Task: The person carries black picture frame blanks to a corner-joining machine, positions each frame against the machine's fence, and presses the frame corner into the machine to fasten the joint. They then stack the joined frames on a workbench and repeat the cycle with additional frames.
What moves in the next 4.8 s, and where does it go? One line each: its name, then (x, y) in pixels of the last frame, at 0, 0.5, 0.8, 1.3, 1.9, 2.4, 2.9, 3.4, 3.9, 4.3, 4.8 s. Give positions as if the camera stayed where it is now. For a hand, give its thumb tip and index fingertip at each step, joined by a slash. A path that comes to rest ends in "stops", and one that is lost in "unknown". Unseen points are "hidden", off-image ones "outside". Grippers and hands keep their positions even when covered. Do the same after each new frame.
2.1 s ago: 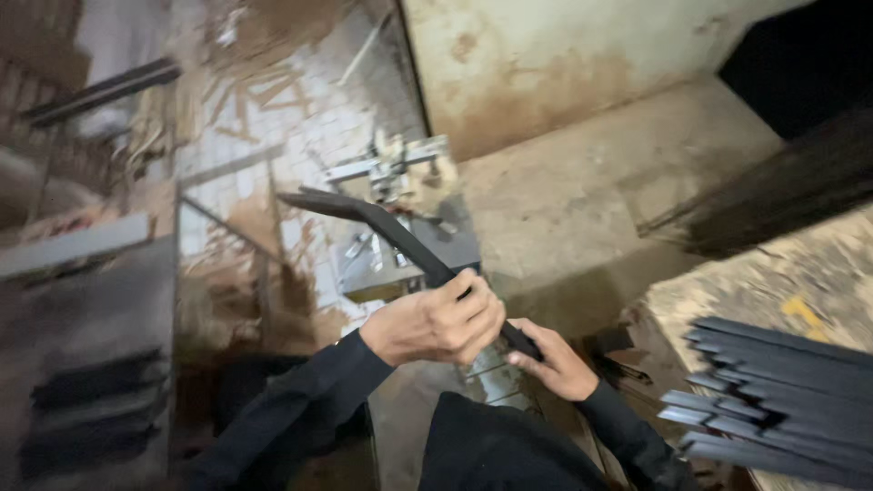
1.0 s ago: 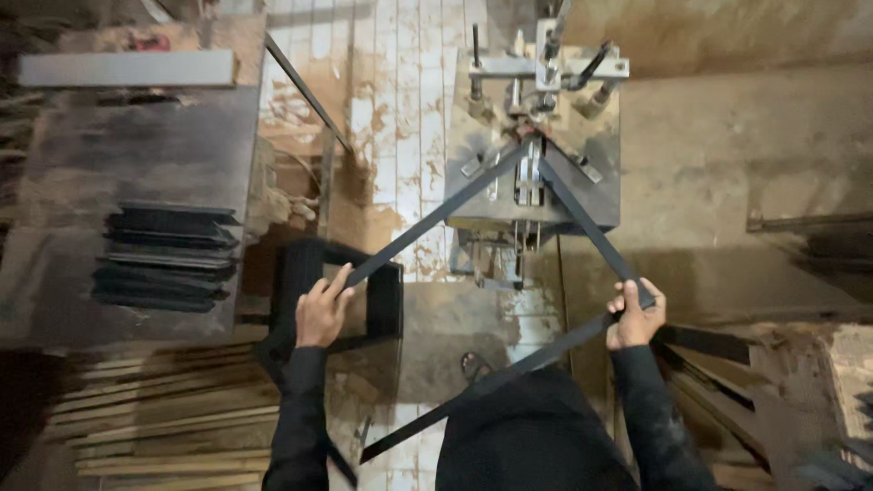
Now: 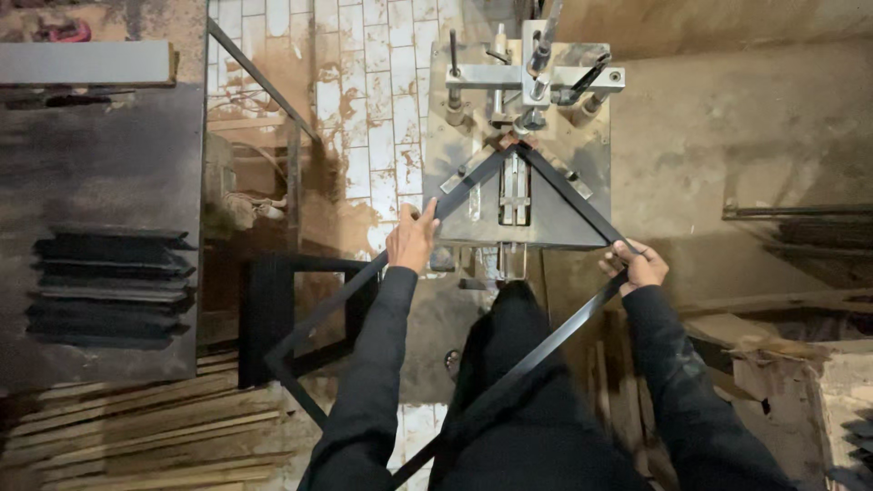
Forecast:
black picture frame: (443, 207) (434, 218) (388, 246) (391, 227) (273, 197) (378, 240) (415, 223) (426, 218) (406, 230) (365, 275) (367, 369)
left hand: (445, 209)/(443, 181) (436, 220)/(422, 184) (338, 382)/(280, 382) (394, 445)/(382, 415) (246, 483)/(195, 457) (368, 256)/(363, 230) (417, 231)/(412, 196) (423, 229)/(422, 199) (415, 235)/(400, 198) (333, 322)/(306, 291) (328, 404)/(329, 387)
right hand: (613, 227)/(618, 221) (604, 234)/(607, 230) (599, 221)/(604, 219) (608, 189)/(649, 184) (388, 246)/(409, 229) (586, 260)/(609, 240) (604, 216)/(611, 211) (602, 229)/(604, 225) (599, 219)/(603, 217) (565, 271)/(561, 266) (407, 343)/(404, 306)

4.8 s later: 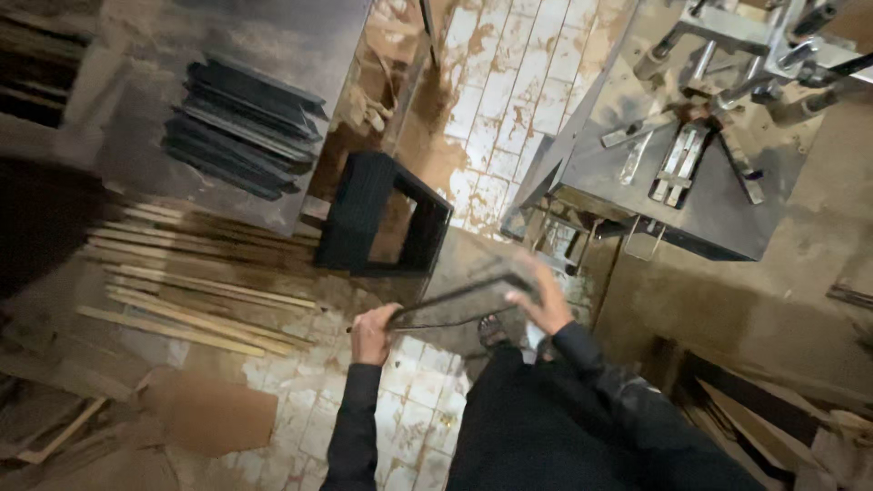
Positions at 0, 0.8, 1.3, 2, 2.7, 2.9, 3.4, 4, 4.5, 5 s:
black picture frame: (450, 297) (418, 223) hidden hidden hidden hidden hidden hidden hidden hidden
black picture frame: hidden hidden hidden outside outside outside outside outside (620, 199) (505, 189)
left hand: (397, 314)/(403, 300) (387, 236)/(380, 223) (720, 444)/(737, 430) outside outside outside outside outside (656, 366)/(713, 346) (251, 251)/(260, 217)
right hand: (504, 289)/(514, 252) (679, 422)/(700, 415) outside outside outside outside outside outside (676, 341)/(693, 310) (779, 275)/(835, 266)

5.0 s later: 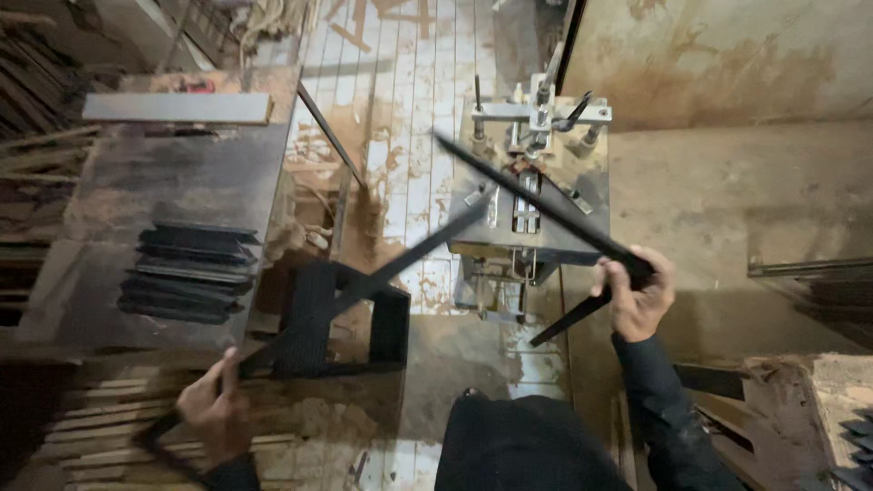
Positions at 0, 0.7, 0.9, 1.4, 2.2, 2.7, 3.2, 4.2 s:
black picture frame: (402, 259) (435, 250) (434, 248) (449, 241) (431, 266) (427, 263) (434, 174) (458, 237)
left hand: (224, 373)/(227, 339) (396, 283)/(395, 262) (399, 276)/(398, 255) (444, 249)/(442, 226) (388, 422)/(364, 412) (399, 485)/(391, 458) (314, 370)/(281, 353) (459, 240)/(456, 219)
right hand: (613, 261)/(637, 243) (624, 274)/(637, 274) (628, 249)/(640, 251) (618, 253)/(622, 251) (625, 252)/(628, 251) (486, 256)/(506, 216) (462, 269)/(470, 268) (626, 241)/(633, 239)

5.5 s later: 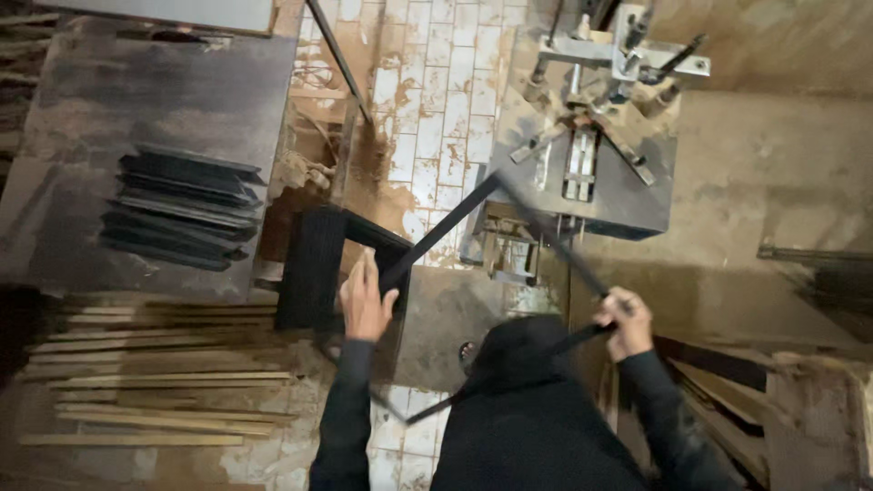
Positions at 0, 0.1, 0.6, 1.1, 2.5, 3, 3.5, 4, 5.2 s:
black picture frame: (436, 235) (474, 279) (414, 314) (367, 280) hidden hidden hidden hidden hidden
black picture frame: hidden hidden hidden hidden outside outside outside outside (470, 195)
left hand: (403, 281)/(378, 238) (395, 305)/(377, 269) (369, 337)/(366, 323) (349, 286)/(340, 277) outside outside outside outside (359, 265)/(365, 230)
right hand: (600, 286)/(602, 276) (546, 308)/(547, 295) (505, 298)/(524, 262) (638, 395)/(665, 379) outside outside outside (866, 394)/outside (683, 263)/(695, 257)

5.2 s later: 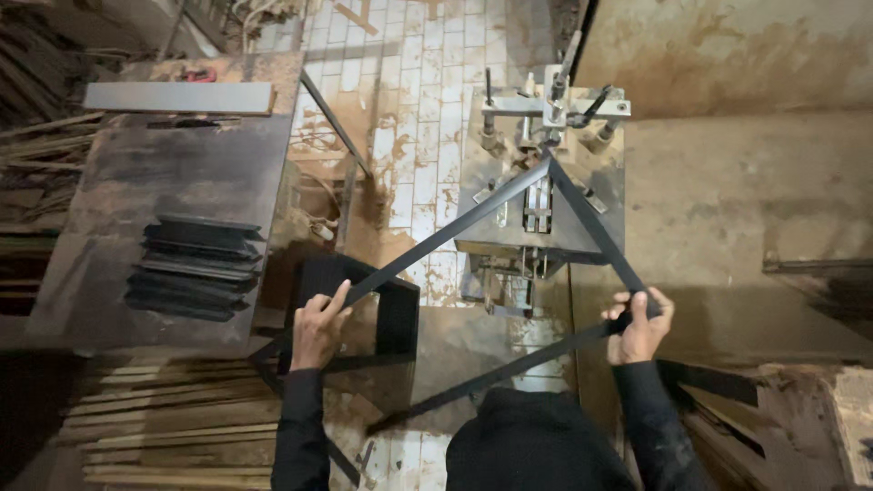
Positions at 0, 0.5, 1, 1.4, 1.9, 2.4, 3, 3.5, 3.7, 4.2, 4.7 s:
black picture frame: (436, 239) (446, 242) (443, 240) (460, 230) (464, 227) (452, 256) (436, 257) (348, 251) (385, 273) (448, 250) (462, 244)
left hand: (347, 310)/(349, 277) (397, 282)/(396, 260) (402, 277)/(400, 254) (456, 237)/(456, 214) (459, 236)/(459, 213) (416, 314)/(380, 290) (428, 461)/(422, 434) outside/(247, 462) (323, 363)/(308, 356) (433, 266)/(433, 238) (461, 250)/(459, 224)
right hand: (643, 283)/(656, 277) (637, 280)/(651, 276) (640, 244)/(652, 242) (630, 245)/(643, 245) (625, 244)/(633, 244) (639, 248)/(646, 248) (583, 241)/(622, 211) (432, 272)/(446, 256) (473, 281)/(484, 285) (631, 294)/(649, 280) (644, 245)/(646, 243)

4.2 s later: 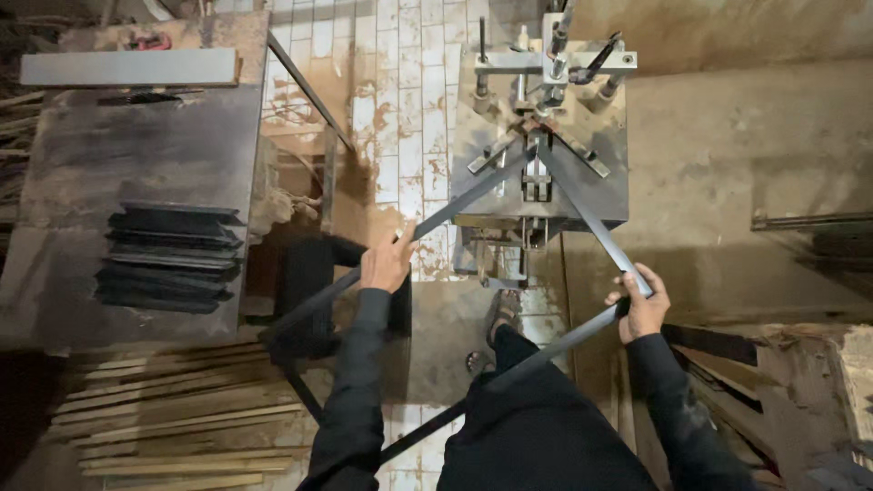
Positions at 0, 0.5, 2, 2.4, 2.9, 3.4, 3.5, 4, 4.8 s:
black picture frame: (434, 221) (447, 214) (424, 302) (418, 366) (364, 299) (363, 291) (363, 291) hidden hidden
left hand: (419, 238)/(417, 208) (446, 220)/(444, 192) (372, 316)/(341, 285) (386, 380)/(386, 367) (359, 316)/(348, 309) (359, 303)/(346, 291) (418, 303)/(411, 296) outside outside
right hand: (623, 258)/(640, 242) (635, 206)/(638, 205) (549, 295)/(551, 284) (447, 348)/(434, 315) (580, 365)/(583, 333) (639, 408)/(653, 387) (656, 415)/(665, 393) outside outside

